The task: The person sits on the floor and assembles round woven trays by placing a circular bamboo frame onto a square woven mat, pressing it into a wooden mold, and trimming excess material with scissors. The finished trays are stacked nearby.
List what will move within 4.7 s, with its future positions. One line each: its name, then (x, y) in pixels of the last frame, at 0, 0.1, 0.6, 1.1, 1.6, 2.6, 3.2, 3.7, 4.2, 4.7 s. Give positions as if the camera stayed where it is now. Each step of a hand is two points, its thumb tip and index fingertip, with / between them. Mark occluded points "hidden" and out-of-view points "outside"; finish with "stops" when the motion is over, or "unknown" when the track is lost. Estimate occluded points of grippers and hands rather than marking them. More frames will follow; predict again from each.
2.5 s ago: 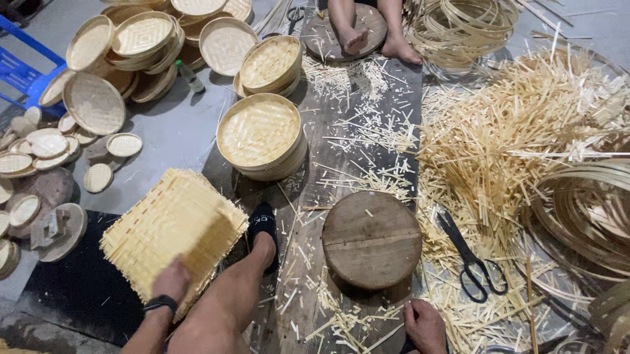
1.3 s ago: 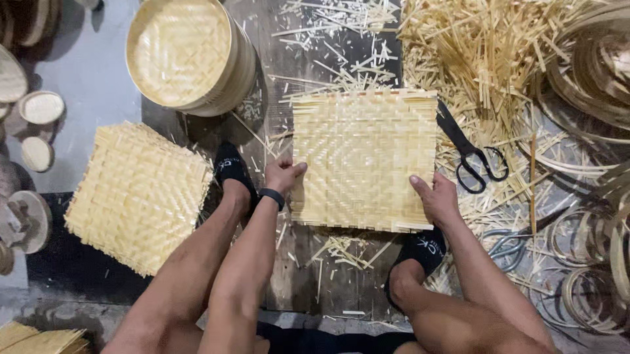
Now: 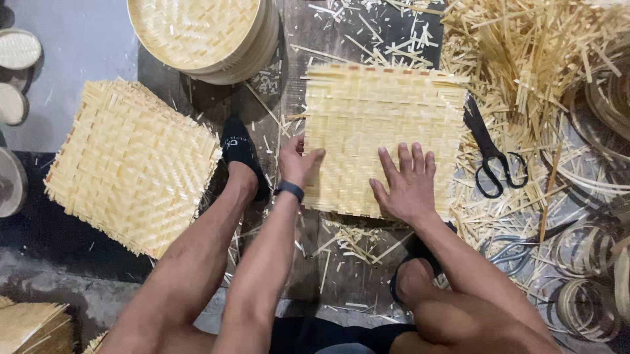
square woven bamboo mat: (382, 141) (380, 143) (385, 144) (380, 141) (418, 194) stops
circular bamboo hoop: hidden hidden outside outside outside (497, 267) (493, 216) (488, 145) (463, 194) (454, 130)
left hand: (320, 152)/(310, 142) (318, 149)/(293, 129) (384, 201)/(365, 148) (380, 192)/(363, 144) (473, 148)/(514, 102) (445, 155)/(432, 195) (412, 156)/(412, 188) (333, 125)/(362, 150) (343, 113)/(342, 142) (316, 111)/(331, 131)
right hand: (374, 182)/(382, 150) (371, 180)/(379, 147) (589, 189)/outside outside outside (474, 194)/(546, 194) outside/(608, 140) outside outside/(625, 189) outside/(595, 170)

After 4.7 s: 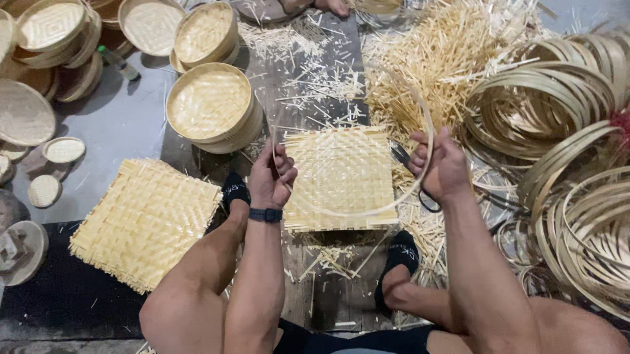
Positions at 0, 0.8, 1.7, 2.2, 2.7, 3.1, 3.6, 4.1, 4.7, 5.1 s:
circular bamboo hoop: (352, 140) (348, 114) (359, 126) (344, 146) (345, 152) (350, 179) (333, 152) (331, 166) (335, 176) (334, 195)
left hand: (269, 141)/(280, 152) (271, 162)/(293, 182) (294, 170)/(314, 191) (266, 156)/(281, 175) (265, 161)/(278, 160) (274, 164)/(283, 174) (259, 162)/(269, 155) (285, 180)/(283, 173) (286, 187)/(281, 184) (288, 201)/(284, 200)
right hand: (448, 127)/(428, 145) (425, 138)/(412, 152) (420, 153)/(414, 163) (424, 149)/(412, 162) (426, 143)/(401, 149) (413, 137)/(401, 152) (389, 145)/(390, 140) (376, 165)/(378, 155) (378, 175)/(384, 173) (379, 192)/(384, 193)

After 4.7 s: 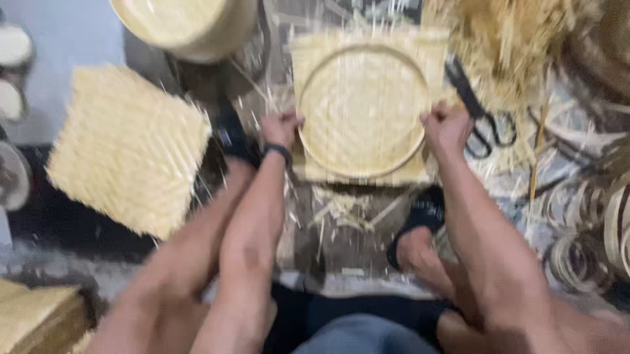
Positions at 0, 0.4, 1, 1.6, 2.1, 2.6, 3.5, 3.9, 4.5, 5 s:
square woven bamboo mat: (366, 106) (366, 106) (366, 106) (373, 112) (368, 113) (368, 115) (363, 116) (363, 120) (362, 128) (362, 134)
circular bamboo hoop: (364, 110) (360, 134) (367, 134) (373, 123) (366, 126) (368, 121) (364, 119) (362, 123) (364, 132) (367, 136)
left hand: (300, 119)/(293, 113) (303, 137)/(298, 135) (309, 129)/(304, 126) (364, 54)/(363, 45) (361, 56)/(361, 47) (371, 52)/(364, 58) (366, 49)/(351, 70) (368, 50)/(349, 74) (313, 86)/(311, 101) (314, 89)/(314, 106)
right hand: (424, 116)/(432, 112) (418, 134)/(424, 134) (428, 128)/(433, 123) (339, 173)/(340, 150) (334, 163)/(334, 150) (388, 56)/(384, 58) (413, 76)/(414, 83) (418, 73)/(411, 86) (326, 60)/(346, 72) (345, 72)/(355, 60)

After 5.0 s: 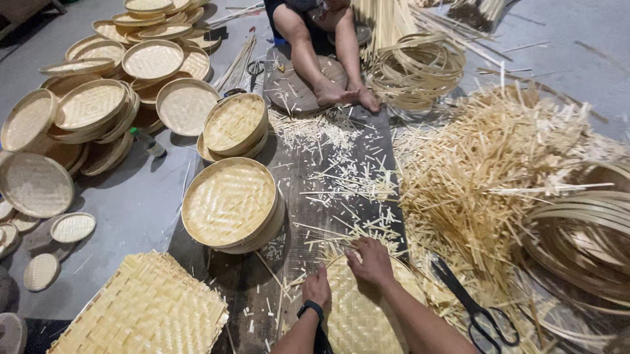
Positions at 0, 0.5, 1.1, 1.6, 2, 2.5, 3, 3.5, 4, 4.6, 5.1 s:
square woven bamboo mat: (364, 307) (364, 283) (368, 286) (364, 301) (387, 298) (371, 318) (369, 321) (364, 317) (368, 314) (370, 320) (368, 324)
circular bamboo hoop: (368, 309) (364, 285) (368, 288) (364, 302) (386, 298) (371, 320) (369, 323) (364, 320) (368, 316) (370, 320) (367, 324)
round wooden mold: hidden hidden hidden hidden (385, 295) (373, 318) (369, 322) (364, 319) (368, 317) (371, 321) (369, 325)
large black scissors: (472, 308) (472, 308) (472, 308) (472, 308) (472, 308) (469, 300) (464, 309) (476, 344) (429, 319) (440, 317) (432, 318)
left hand: (322, 264)/(321, 278) (341, 316)/(321, 294) (325, 298)/(313, 292) (302, 277)/(314, 288) (314, 269)/(316, 264) (361, 300)/(327, 281) (398, 303)/(349, 287) (401, 327)/(367, 287) (400, 339)/(375, 294) outside/(384, 302) outside/(391, 317)
right hand: (347, 254)/(355, 245) (476, 273)/(482, 274) (463, 320)/(468, 313) (408, 305)/(412, 311) (462, 287)/(441, 287) (456, 314)/(470, 308) (483, 343)/(491, 327) outside (448, 347)/(459, 342) (446, 335)/(467, 330) (441, 337)/(462, 330)

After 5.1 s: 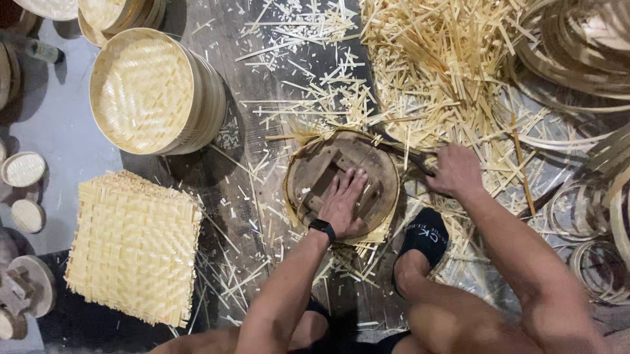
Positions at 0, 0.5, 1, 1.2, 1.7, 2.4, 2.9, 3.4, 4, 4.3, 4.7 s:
large black scissors: (415, 157) (403, 158) (392, 148) (417, 154) (416, 159) (399, 157) (383, 154) (380, 154) (399, 159) (392, 162) (389, 157)
left hand: (359, 222)/(364, 175) (380, 193)/(340, 173) (378, 206)/(347, 173) (368, 222)/(351, 179) (340, 223)/(354, 193) (378, 202)/(345, 165) (364, 223)/(355, 175) (345, 238)/(362, 194) (376, 221)/(350, 182) (376, 224)/(352, 184) (374, 228)/(353, 186)
right hand: (423, 175)/(445, 162) (416, 173)/(442, 170) (408, 170)/(434, 159) (428, 170)/(441, 164) (431, 175)/(446, 167) (406, 173)/(432, 166) (401, 173)/(422, 165) (404, 169)/(419, 162) (409, 175)/(433, 171) (405, 183)/(429, 168) (400, 171)/(419, 151)

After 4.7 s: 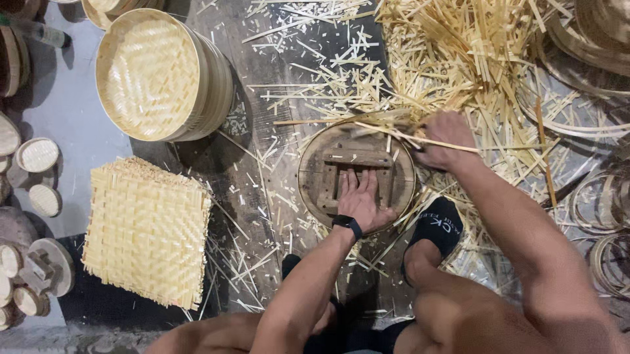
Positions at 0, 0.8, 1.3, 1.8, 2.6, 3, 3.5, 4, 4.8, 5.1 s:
square woven bamboo mat: hidden hidden hidden hidden hidden hidden hidden hidden (365, 139) (287, 142)
circular bamboo hoop: (356, 177) (353, 186) (349, 183) (366, 200) (356, 191) (357, 195) (359, 177) (360, 163) (366, 143) (287, 142)
round wooden mold: (356, 177) (353, 186) (349, 183) (366, 200) (356, 191) (357, 195) (359, 177) (360, 163) (376, 161) (419, 185)
large black scissors: (408, 140) (422, 143) (409, 121) (482, 124) stops
left hand: (391, 214)/(369, 170) (345, 238)/(366, 197) (347, 231)/(364, 196) (383, 134)/(366, 135) (338, 139)/(328, 140) (318, 148)/(314, 149) (304, 179)/(305, 184) (337, 211)/(331, 210) (325, 193)/(318, 165) (228, 159)/(244, 160)
right hand: (420, 154)/(441, 132) (448, 160)/(455, 146) (428, 141)/(442, 135) (425, 176)/(428, 169) (407, 182)/(413, 185) (409, 188)/(412, 192) (413, 171)/(416, 167) (411, 175)/(414, 177) (377, 164)/(370, 157) (474, 168)/(440, 147)

